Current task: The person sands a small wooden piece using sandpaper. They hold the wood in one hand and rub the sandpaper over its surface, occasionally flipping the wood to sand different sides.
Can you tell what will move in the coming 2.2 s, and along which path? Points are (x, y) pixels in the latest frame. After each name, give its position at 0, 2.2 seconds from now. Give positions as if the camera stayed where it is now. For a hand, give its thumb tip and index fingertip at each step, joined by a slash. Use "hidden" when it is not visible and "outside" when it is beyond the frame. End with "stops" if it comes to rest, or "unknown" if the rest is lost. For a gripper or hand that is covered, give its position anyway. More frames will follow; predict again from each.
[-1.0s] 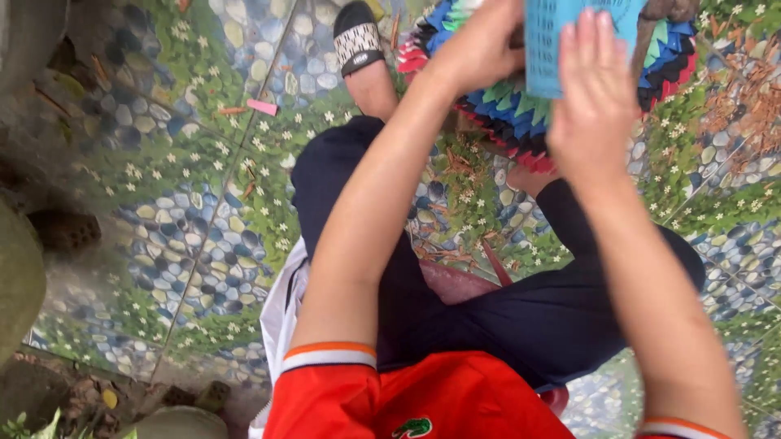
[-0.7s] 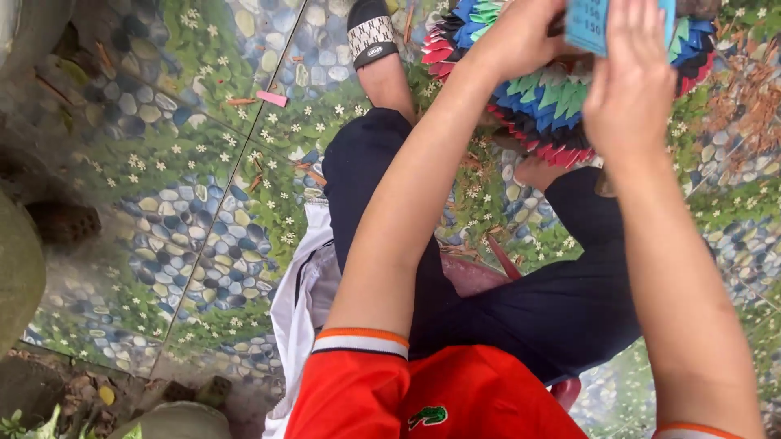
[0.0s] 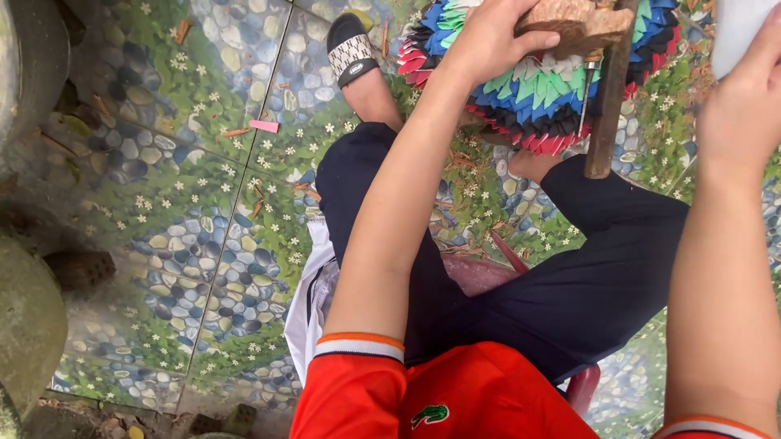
blue and white sandpaper sheet: (744, 27) (626, 43)
left hand: (553, 39)/outside (557, 61)/(571, 21)
right hand: (777, 18)/(748, 19) (646, 70)/(640, 15)

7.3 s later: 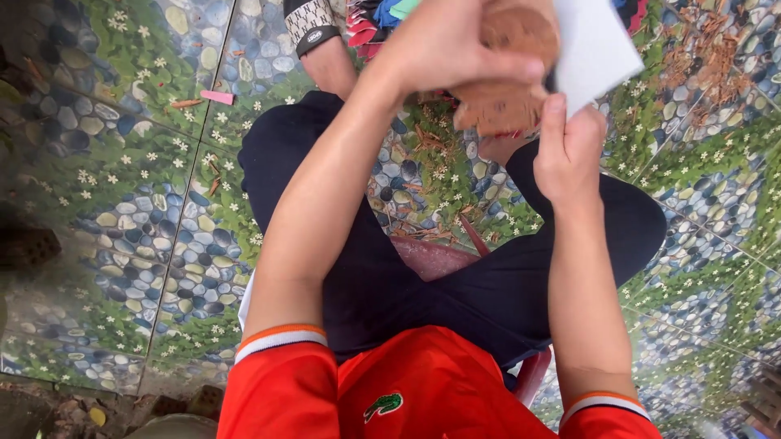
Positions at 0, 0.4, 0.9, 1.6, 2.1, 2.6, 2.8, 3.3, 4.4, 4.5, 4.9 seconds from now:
carved wooden cat figure: (503, 63) (518, 64) (522, 63) (517, 44) (529, 54) (524, 46) (521, 35) outside outside (475, 8) outside
blue and white sandpaper sheet: (588, 51) (614, 119) (609, 80) (614, 56) (644, 98) (642, 56) (632, 68) (615, 57) (518, 16) (552, 2) outside
left hand: (546, 80)/(547, 2) (543, 78)/(537, 29) (552, 67)/(540, 27) (552, 49)/(538, 9) (543, 33)/(549, 1) (549, 25)/outside (551, 22)/outside outside outside outside outside
right hand: (557, 100)/(550, 133) (589, 179)/(595, 144) (566, 145)/(544, 126) (598, 122)/(589, 82) (631, 161)/(624, 102) (617, 124)/(598, 92) (610, 103)/(577, 116) (624, 99)/(616, 53) (499, 74)/(523, 16) (502, 70)/(526, 8) (568, 54)/(559, 59)

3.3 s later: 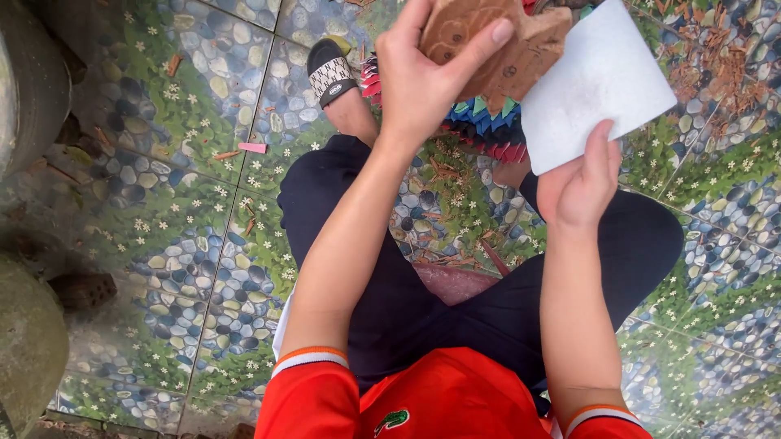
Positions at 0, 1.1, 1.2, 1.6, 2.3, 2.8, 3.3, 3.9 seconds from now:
carved wooden cat figure: (491, 43) (468, 24) (465, 59) (477, 44) (499, 88) (549, 99) (559, 87) (537, 63)
blue and white sandpaper sheet: (596, 88) (502, 62) (529, 50) (542, 22) (563, 87) (505, 133) (547, 142) (682, 46)
left hand: (504, 40)/outside (446, 20)/(456, 37) (446, 20)/(461, 32) (462, 20)/(455, 49) (522, 67)/(517, 24) outside/(445, 19) (529, 93)/(527, 40) (489, 46)/(484, 3)
right hand: (607, 123)/(597, 84) (492, 110)/(506, 62) (493, 106)/(508, 56) (553, 89)/(546, 93) (590, 125)/(558, 74) (530, 155)/(559, 104) (579, 150)/(565, 91) (592, 92)/(608, 68)

